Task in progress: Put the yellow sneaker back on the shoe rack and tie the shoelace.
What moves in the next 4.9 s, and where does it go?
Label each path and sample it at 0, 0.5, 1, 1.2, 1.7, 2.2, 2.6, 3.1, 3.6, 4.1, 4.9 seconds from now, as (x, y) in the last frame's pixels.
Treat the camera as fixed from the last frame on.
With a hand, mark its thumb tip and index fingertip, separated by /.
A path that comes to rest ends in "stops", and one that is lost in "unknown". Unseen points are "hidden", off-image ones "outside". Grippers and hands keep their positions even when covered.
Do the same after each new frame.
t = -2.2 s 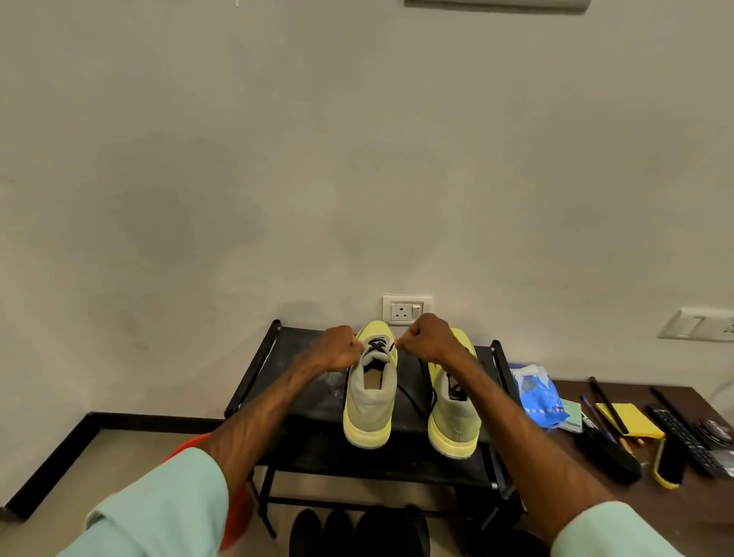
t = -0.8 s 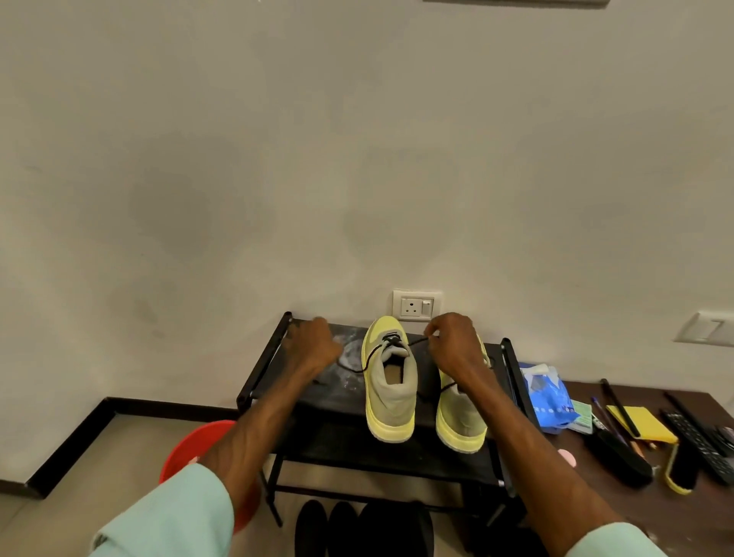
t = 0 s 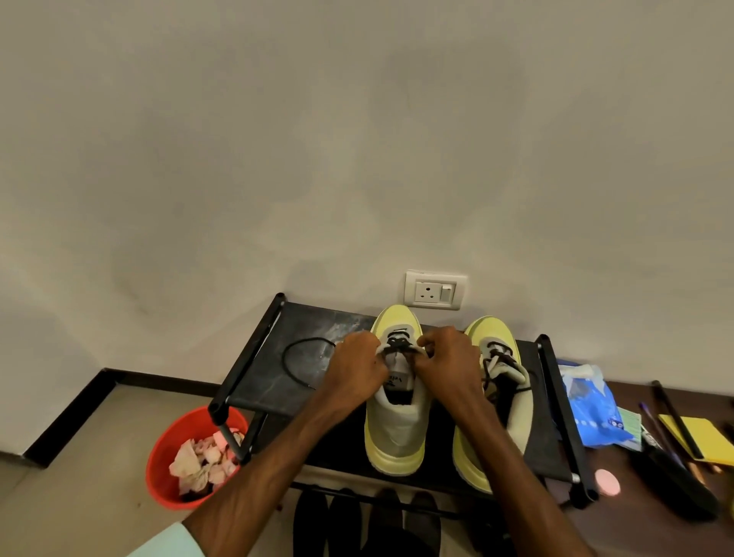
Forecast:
left hand: (382, 355)/(377, 359) (394, 344)/(379, 344) (391, 341)/(385, 330) (387, 350)/(384, 335) (397, 353)/(403, 357) (398, 334)/(402, 331) (394, 327)/(401, 331) (400, 338)/(399, 336) (392, 331)/(396, 329) (388, 342)/(397, 331) (395, 337)/(399, 333)
right hand: (409, 352)/(414, 344) (409, 352)/(416, 338) (407, 351)/(414, 345) (410, 352)/(416, 332) (408, 358)/(398, 349) (416, 362)/(416, 347) (411, 361)/(411, 335) (416, 360)/(414, 347) (422, 333)/(411, 330) (420, 333)/(415, 336) (414, 353)/(409, 344)

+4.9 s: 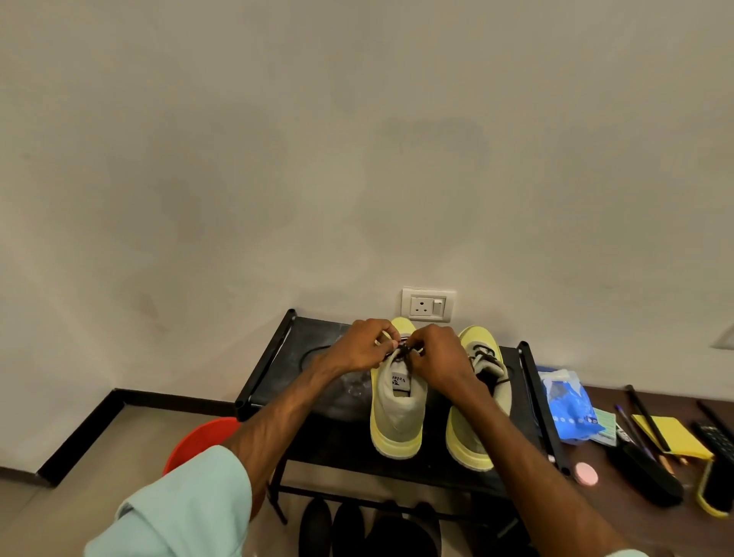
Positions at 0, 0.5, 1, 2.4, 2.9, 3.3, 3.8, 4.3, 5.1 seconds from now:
left hand: (394, 342)/(397, 340) (390, 341)/(390, 342) (400, 363)/(387, 351) (383, 353)/(383, 347) (395, 351)/(393, 344) (406, 351)/(397, 330) (399, 345)/(389, 331) (397, 342)/(390, 330) (374, 335)/(380, 341)
right hand: (410, 355)/(406, 348) (411, 351)/(408, 356) (407, 367)/(405, 363) (410, 347)/(415, 357) (408, 360)/(412, 354) (407, 349)/(413, 345) (401, 343)/(408, 334) (404, 348)/(411, 349) (414, 361)/(415, 345)

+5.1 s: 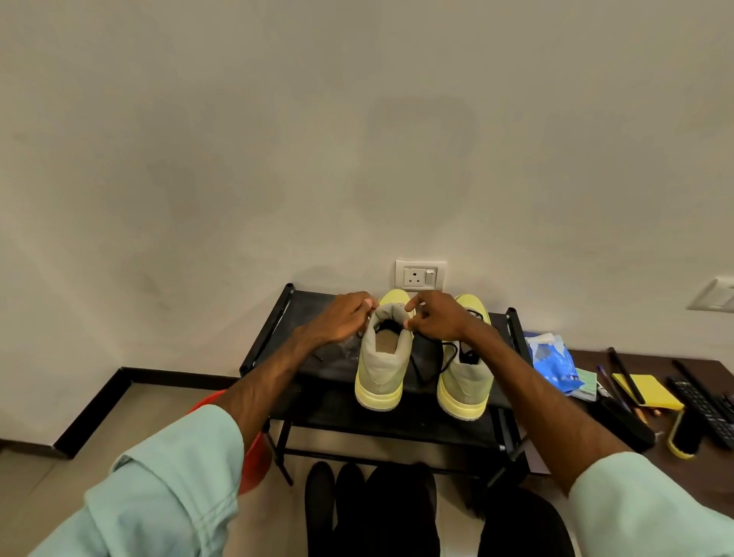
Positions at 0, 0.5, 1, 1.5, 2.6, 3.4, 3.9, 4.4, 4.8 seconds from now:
left hand: (369, 302)/(376, 308) (368, 301)/(359, 314) (372, 204)/(381, 230) (423, 116)/(434, 146) (440, 72)/(434, 69) (444, 60)/(437, 61) (430, 53)/(421, 54) (418, 53)/(416, 58) (376, 84)/(377, 85)
right hand: (407, 325)/(409, 310) (422, 312)/(432, 320) (429, 229)/(430, 250) (437, 159)/(433, 177) (444, 93)/(443, 95) (439, 95)/(439, 92) (425, 104)/(420, 112) (410, 129)/(405, 132) (401, 188)/(393, 193)

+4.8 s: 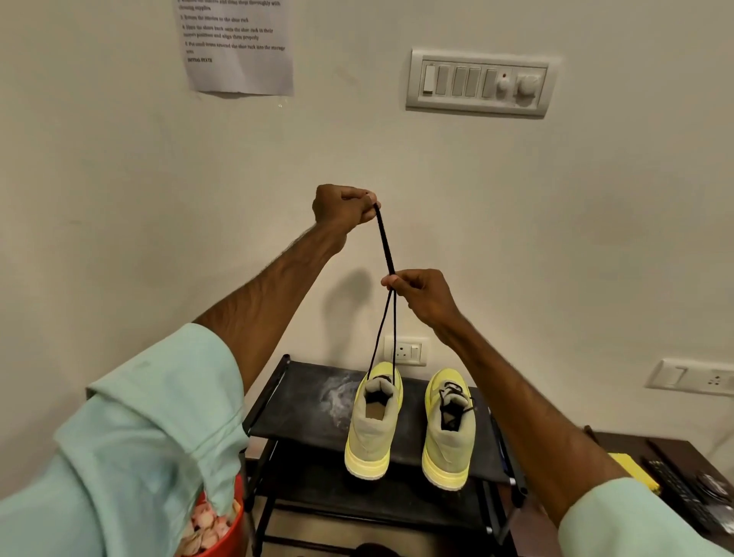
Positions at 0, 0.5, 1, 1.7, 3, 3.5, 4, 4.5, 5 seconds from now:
left hand: (372, 205)/(372, 206) (364, 336)/(366, 333) (388, 338)/(385, 330) (394, 325)/(396, 339) (386, 333)/(380, 335) (387, 386)/(372, 378) (376, 383)/(382, 383) (369, 408)/(372, 396) (367, 401)/(367, 406)
right hand: (389, 277)/(383, 280) (404, 285)/(394, 285) (408, 290)/(395, 288) (401, 287)/(393, 283) (381, 344)/(374, 346) (377, 346)/(370, 347) (380, 376)/(376, 383) (384, 404)/(386, 389) (386, 400)/(389, 389)

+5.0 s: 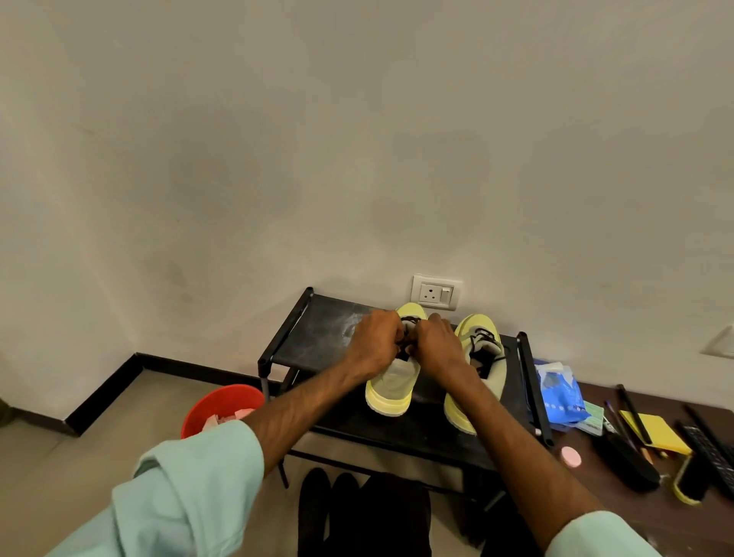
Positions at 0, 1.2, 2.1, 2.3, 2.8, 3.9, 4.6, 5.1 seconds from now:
left hand: (392, 342)/(392, 347) (398, 324)/(389, 326) (397, 332)/(382, 319) (400, 332)/(390, 318) (402, 330)/(398, 328) (405, 336)/(391, 330) (413, 368)/(406, 346) (407, 393)/(396, 372)
right hand: (413, 343)/(416, 332) (410, 349)/(412, 330) (410, 342)/(421, 325) (408, 343)/(422, 323) (410, 335)/(416, 335) (406, 341)/(419, 331) (478, 387)/(484, 369) (462, 405)/(479, 380)

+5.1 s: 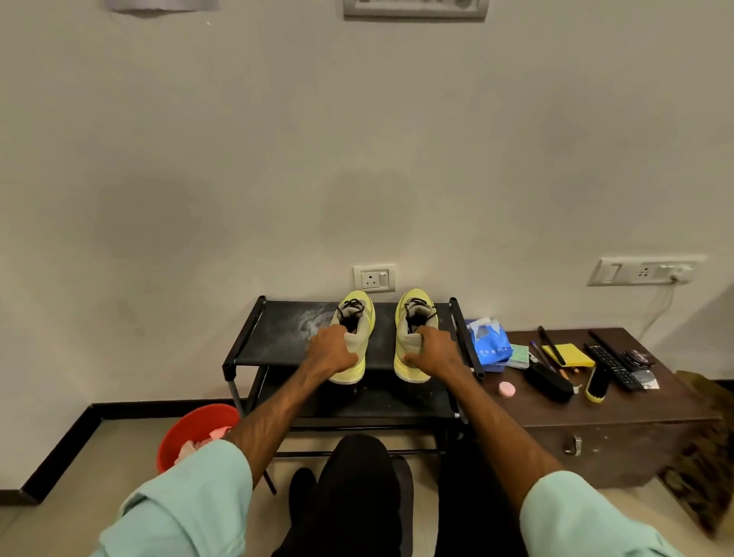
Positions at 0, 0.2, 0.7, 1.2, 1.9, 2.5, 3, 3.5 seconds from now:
yellow and grey sneaker with black laces: (351, 338) (352, 337) (322, 331) (170, 387) (163, 548) (214, 547) (210, 551) outside
yellow and grey sneaker with black laces: (415, 336) (415, 335) (370, 313) (241, 357) (221, 523) (256, 525) (251, 526) (246, 529)
left hand: (357, 358)/(347, 343) (358, 362)/(344, 344) (329, 352)/(310, 335) (198, 383)/(164, 374) (188, 544)/(167, 531) (228, 551)/(211, 531) outside/(202, 541) outside
right hand: (404, 358)/(416, 336) (403, 357)/(415, 338) (358, 341)/(371, 326) (231, 379)/(241, 354) (203, 532)/(215, 500) (244, 524)/(253, 505) (242, 523)/(247, 513) (246, 548)/(246, 529)

